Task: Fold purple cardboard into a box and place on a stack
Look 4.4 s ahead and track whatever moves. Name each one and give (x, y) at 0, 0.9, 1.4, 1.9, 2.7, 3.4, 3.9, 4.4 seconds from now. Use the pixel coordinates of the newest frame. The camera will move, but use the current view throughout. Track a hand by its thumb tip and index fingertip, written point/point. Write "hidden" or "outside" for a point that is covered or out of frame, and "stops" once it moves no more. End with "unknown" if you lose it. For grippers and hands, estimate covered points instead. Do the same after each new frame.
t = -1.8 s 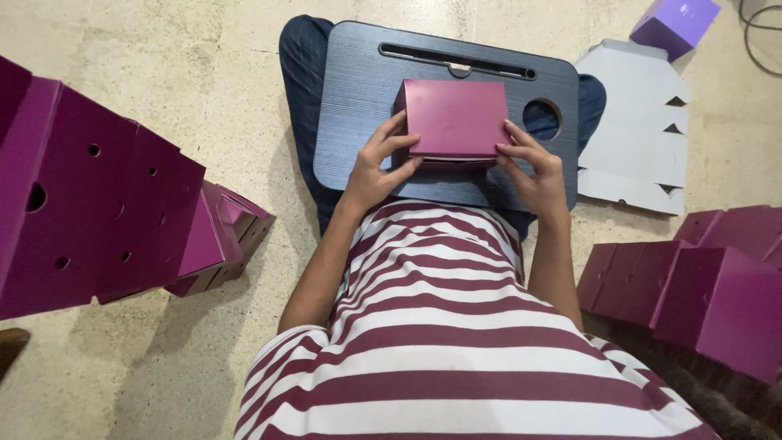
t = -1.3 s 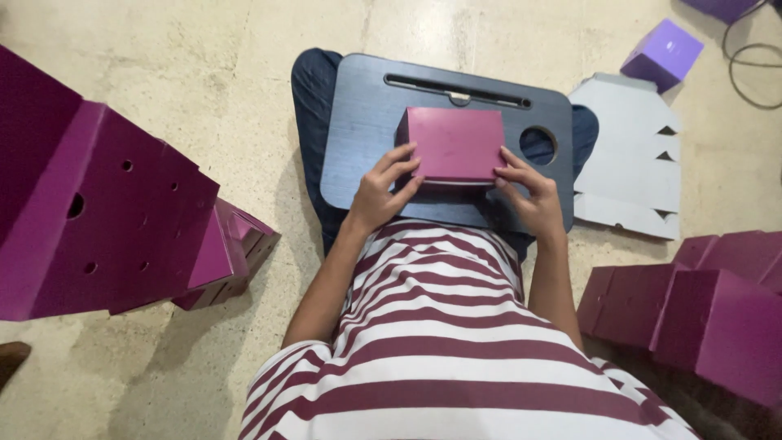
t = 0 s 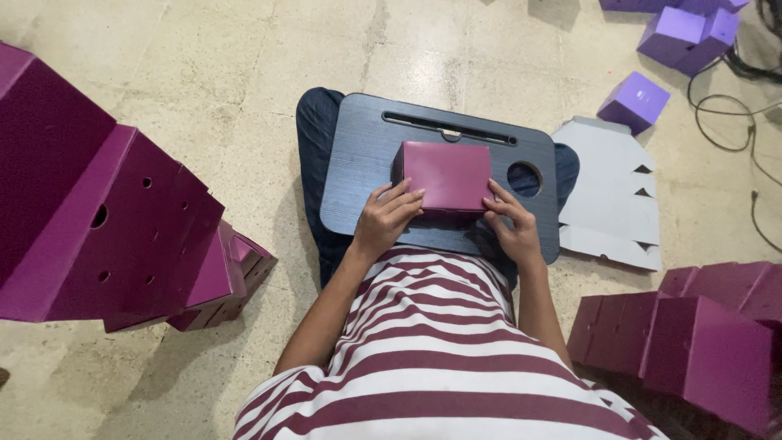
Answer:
assembled magenta cardboard box: (445, 178) (640, 276) (777, 345) (779, 371) (748, 367) stops
die-cut magenta and white cardboard sheet: (607, 193) (607, 193) (607, 193) (607, 193) (607, 193) (592, 178) (644, 164) (558, 124)
left hand: (424, 212)/(426, 203) (426, 214)/(414, 189) (435, 224)/(426, 195) (435, 223)/(425, 201) (422, 221)/(413, 197) (418, 221)/(410, 197) (418, 221)/(411, 196) (417, 217)/(409, 178)

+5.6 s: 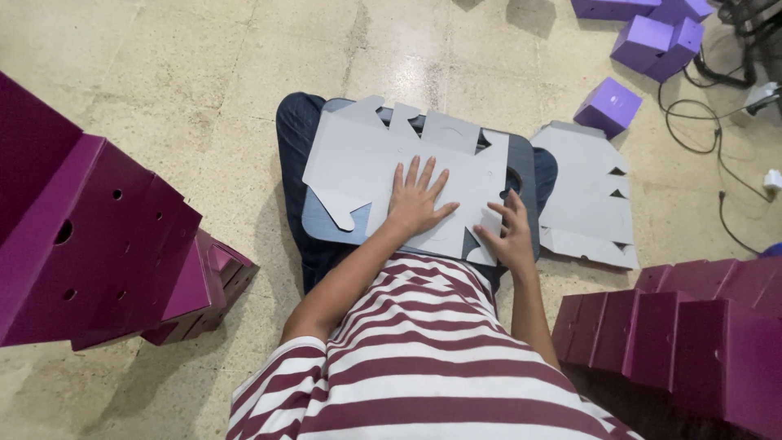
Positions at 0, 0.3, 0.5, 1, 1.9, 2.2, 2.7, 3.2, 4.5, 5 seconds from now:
die-cut magenta and white cardboard sheet: (409, 180) (407, 177) (402, 178) (398, 176) (387, 174) (386, 175) (387, 177) (386, 174) (384, 185) (377, 182)
left hand: (459, 204)/(447, 172) (456, 203)/(443, 171) (454, 192)/(443, 167) (440, 198)/(456, 177) (451, 202)/(449, 176) stops
right hand: (474, 228)/(488, 206) (485, 210)/(517, 175) (470, 199)/(485, 170) (435, 213)/(439, 191) (456, 212)/(460, 216) (459, 198)/(462, 204) (468, 159)/(469, 165) (465, 213)/(471, 212) (464, 157)/(466, 165) (458, 219)/(469, 237)

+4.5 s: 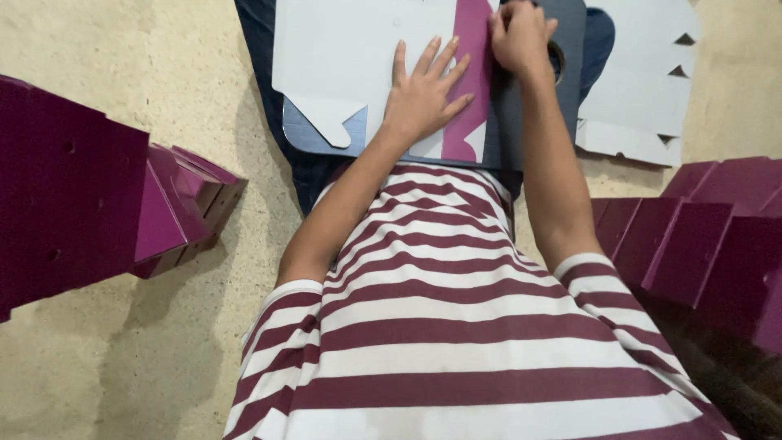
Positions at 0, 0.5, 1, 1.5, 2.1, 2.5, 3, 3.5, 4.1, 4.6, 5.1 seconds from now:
die-cut magenta and white cardboard sheet: (389, 64) (387, 67) (385, 69) (387, 49) (388, 48) (405, 54) (405, 64) (397, 66) (405, 57) (422, 62) (423, 61)
left hand: (474, 97)/(471, 54) (472, 91)/(468, 48) (470, 94)/(468, 52) (470, 89)/(467, 43) (471, 88)/(467, 51) (472, 87)/(478, 45) (455, 86)/(450, 34) (383, 82)/(378, 44) (418, 72)/(424, 49) (428, 87)/(436, 64) (428, 86)/(436, 65)
right hand: (495, 13)/(496, 26) (482, 106)/(494, 130) (489, 36)/(494, 52) (484, 67)/(492, 90) (515, 89)/(508, 78) (502, 92)/(486, 72) (438, 123)/(443, 84) (433, 127)/(425, 102) (427, 136)/(416, 126) (423, 135)/(424, 132) (437, 118)/(439, 121)

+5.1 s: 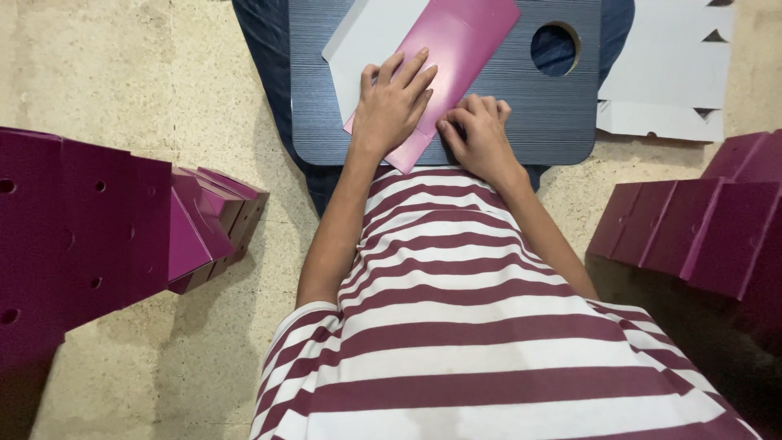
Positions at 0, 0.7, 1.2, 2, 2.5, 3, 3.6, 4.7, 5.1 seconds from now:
die-cut magenta and white cardboard sheet: (420, 67) (420, 66) (419, 65) (419, 66) (420, 63) (407, 57) (379, 74) (419, 70) (466, 63)
left hand: (428, 92)/(434, 69) (431, 90)/(435, 69) (429, 91)/(433, 66) (428, 90)/(433, 67) (428, 91)/(432, 68) (420, 79)/(410, 50) (434, 82)/(429, 34) (345, 78)/(319, 49) (418, 117)/(416, 98)
right hand: (439, 123)/(442, 126) (456, 98)/(460, 98) (492, 41)/(490, 46) (435, 121)/(438, 129) (484, 60)/(486, 65) (478, 110)/(480, 105) (450, 104)/(450, 66) (487, 115)/(533, 51) (547, 79)/(547, 68)

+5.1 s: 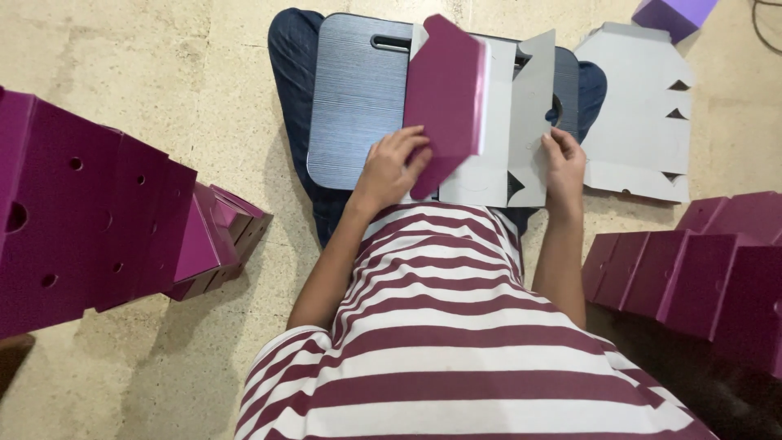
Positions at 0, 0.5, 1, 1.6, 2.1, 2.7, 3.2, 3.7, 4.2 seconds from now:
die-cut magenta and white cardboard sheet: (474, 116) (473, 113) (471, 113) (475, 114) (475, 114) (472, 117) (467, 116) (467, 113) (468, 99)
left hand: (430, 157)/(429, 141) (434, 170)/(430, 149) (410, 142)/(397, 143) (416, 100)/(404, 102) (412, 63)/(403, 65) (405, 73)/(394, 75) (405, 111)/(390, 114) (407, 147)/(395, 149) (418, 159)/(413, 136)
right hand: (543, 135)/(543, 127) (452, 168)/(453, 151) (433, 173)/(428, 152) (436, 173)/(429, 155) (441, 174)/(431, 154) (436, 176)/(428, 156) (437, 174)/(428, 154) (438, 167)/(430, 145) (485, 141)/(485, 124)

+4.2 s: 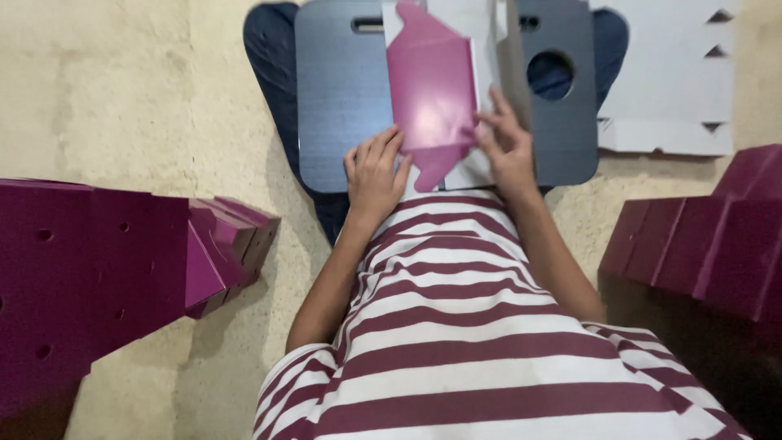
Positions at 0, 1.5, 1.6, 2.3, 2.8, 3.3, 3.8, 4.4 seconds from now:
die-cut magenta and white cardboard sheet: (452, 92) (399, 74) (397, 73) (395, 76) (400, 75) (410, 77) (388, 110) (385, 100)
left hand: (411, 159)/(403, 136) (406, 140)/(386, 115) (460, 152)/(440, 115) (475, 152)/(466, 121) (514, 179)/(493, 181) (486, 127)/(470, 118) (491, 122)/(491, 115) (489, 118)/(485, 142)
right hand: (474, 132)/(472, 115) (507, 144)/(504, 123) (509, 144)/(505, 123) (503, 148)/(492, 131) (499, 127)/(497, 133) (509, 131)/(505, 143) (521, 122)/(519, 121) (508, 123)/(494, 143)

